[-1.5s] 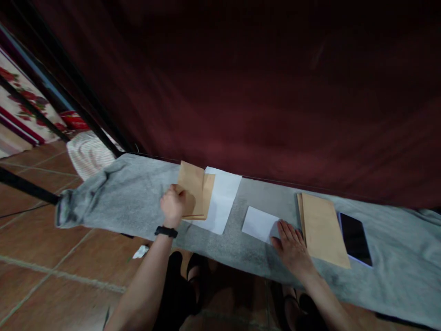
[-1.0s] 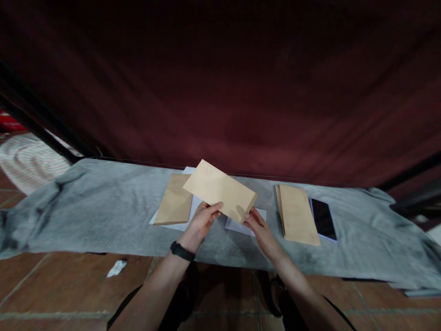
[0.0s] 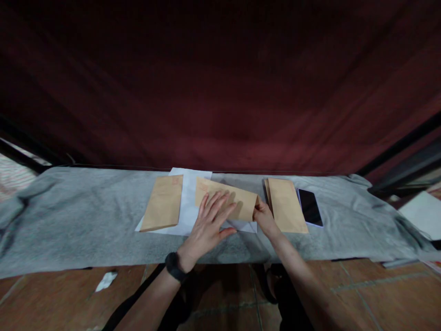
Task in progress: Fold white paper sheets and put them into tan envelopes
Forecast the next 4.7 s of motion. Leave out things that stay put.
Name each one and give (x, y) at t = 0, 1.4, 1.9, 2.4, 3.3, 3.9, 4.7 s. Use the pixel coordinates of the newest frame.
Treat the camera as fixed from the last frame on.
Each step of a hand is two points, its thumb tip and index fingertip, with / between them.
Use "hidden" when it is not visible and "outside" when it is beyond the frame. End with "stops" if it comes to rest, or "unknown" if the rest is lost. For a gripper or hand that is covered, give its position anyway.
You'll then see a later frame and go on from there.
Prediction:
tan envelope: (227, 200) (236, 228) (227, 217) (198, 207) (194, 207) (201, 207) (216, 209)
folded white paper sheet: (240, 224) (240, 224) (238, 220) (237, 217) (250, 195) (246, 209) (248, 212)
left hand: (236, 229)/(234, 208) (232, 243)/(242, 214) (225, 230)/(234, 203) (197, 225)/(199, 192) (193, 224)/(195, 192) (200, 222)/(202, 191) (216, 226)/(218, 192)
right hand: (245, 207)/(244, 208) (256, 234)/(251, 227) (262, 223)/(256, 218) (245, 221)/(255, 213) (261, 202)/(263, 199) (256, 210)/(255, 210) (247, 206)/(248, 212)

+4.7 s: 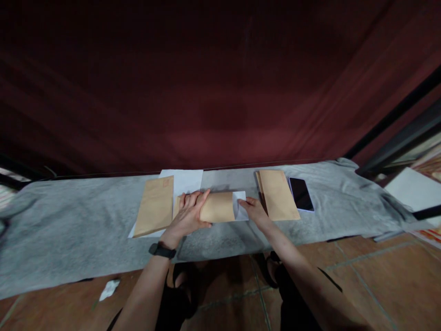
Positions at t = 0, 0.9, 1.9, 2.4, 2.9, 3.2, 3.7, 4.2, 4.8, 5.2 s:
tan envelope: (207, 207) (217, 207) (227, 193) (223, 194) (223, 204) stops
left hand: (209, 223)/(208, 190) (217, 223)/(218, 191) (219, 204)/(211, 201) (225, 209)/(222, 203) (217, 213)/(214, 202) (220, 206)/(222, 197) (234, 187)/(235, 178) (237, 212)/(237, 199) (240, 245)/(242, 228) (236, 246)/(240, 230)
right hand: (238, 200)/(240, 206) (241, 207)/(242, 203) (245, 200)/(244, 198) (243, 212)/(240, 206) (234, 220)/(230, 205) (231, 223)/(230, 207) (230, 223)/(229, 207) (242, 210)/(236, 213) (229, 218)/(223, 208) (226, 202)/(226, 190)

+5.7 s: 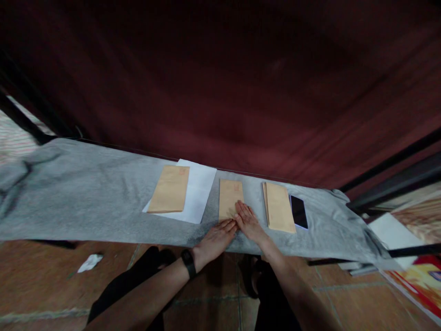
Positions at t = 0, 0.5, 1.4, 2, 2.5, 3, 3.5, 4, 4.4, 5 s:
tan envelope: (232, 203) (231, 203) (232, 203) (233, 202) (234, 202) (235, 200) (245, 196) (238, 203) (237, 203) (235, 205)
left hand: (232, 235)/(241, 229) (228, 232)/(237, 228) (228, 229)/(237, 228) (227, 227)/(234, 224) (224, 222)/(228, 213) (230, 218)/(221, 198) (241, 214)/(232, 200) unknown
right hand: (236, 217)/(236, 205) (226, 198)/(223, 190) (237, 219)/(235, 207) (241, 225)/(237, 215) (232, 236)/(232, 219) (233, 229)/(236, 213) (251, 210)/(240, 208) (247, 217)/(239, 217) (234, 231)/(234, 214) (235, 228)/(235, 214)

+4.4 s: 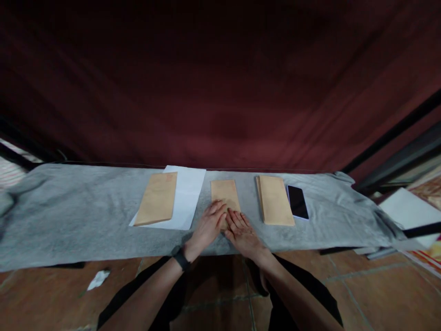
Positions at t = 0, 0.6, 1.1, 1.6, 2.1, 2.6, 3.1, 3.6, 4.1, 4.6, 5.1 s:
left hand: (222, 216)/(226, 208) (234, 190)/(235, 183) (235, 213)/(238, 202) (239, 243)/(245, 229) (240, 256)/(241, 238) (240, 260)/(242, 237) (240, 260)/(242, 233) (240, 260)/(242, 232) (240, 258)/(243, 233) (237, 259)/(239, 237) (230, 237)/(233, 240)
right hand: (225, 233)/(225, 216) (225, 231)/(226, 215) (240, 213)/(236, 219) (240, 211)/(234, 210) (223, 227)/(216, 220) (214, 217)/(211, 208) (212, 203)/(213, 193) (223, 203)/(225, 192) (229, 212)/(229, 200) (232, 230)/(229, 215) (233, 235)/(231, 219)

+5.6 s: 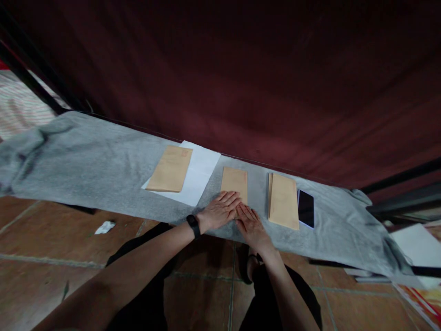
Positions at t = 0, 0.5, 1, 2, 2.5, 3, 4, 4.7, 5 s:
left hand: (236, 212)/(241, 201) (238, 204)/(243, 195) (240, 193)/(244, 183) (241, 205)/(244, 192) (246, 236)/(249, 223) (240, 238)/(244, 216) (239, 235)/(241, 216) (239, 243)/(243, 220) (238, 243)/(242, 219)
right hand: (237, 222)/(236, 208) (239, 225)/(233, 212) (239, 224)/(233, 214) (248, 209)/(241, 204) (236, 208)/(232, 198) (241, 211)/(240, 199) (236, 210)/(233, 197) (239, 205)/(240, 193) (244, 206)/(249, 194)

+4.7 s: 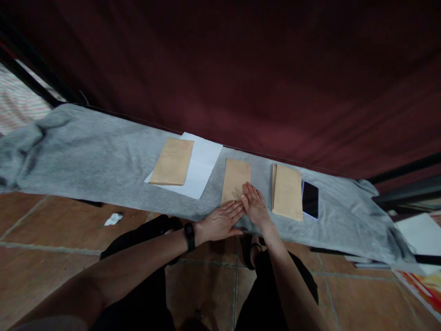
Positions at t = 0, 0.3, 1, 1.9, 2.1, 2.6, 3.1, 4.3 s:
tan envelope: (236, 185) (236, 185) (237, 183) (236, 185) (238, 185) (238, 186) (237, 185) (231, 174)
left hand: (243, 234)/(246, 211) (242, 234)/(246, 211) (243, 232)/(244, 212) (242, 230)/(243, 211) (241, 233)/(241, 213) (240, 235)/(238, 209) (239, 236)/(238, 209) (234, 195)/(235, 190)
right hand: (242, 198)/(244, 186) (247, 198)/(252, 186) (238, 195)/(237, 185) (245, 191)/(249, 181) (233, 199)/(233, 187) (242, 201)/(246, 189) (241, 207)/(243, 193) (249, 192)/(245, 188)

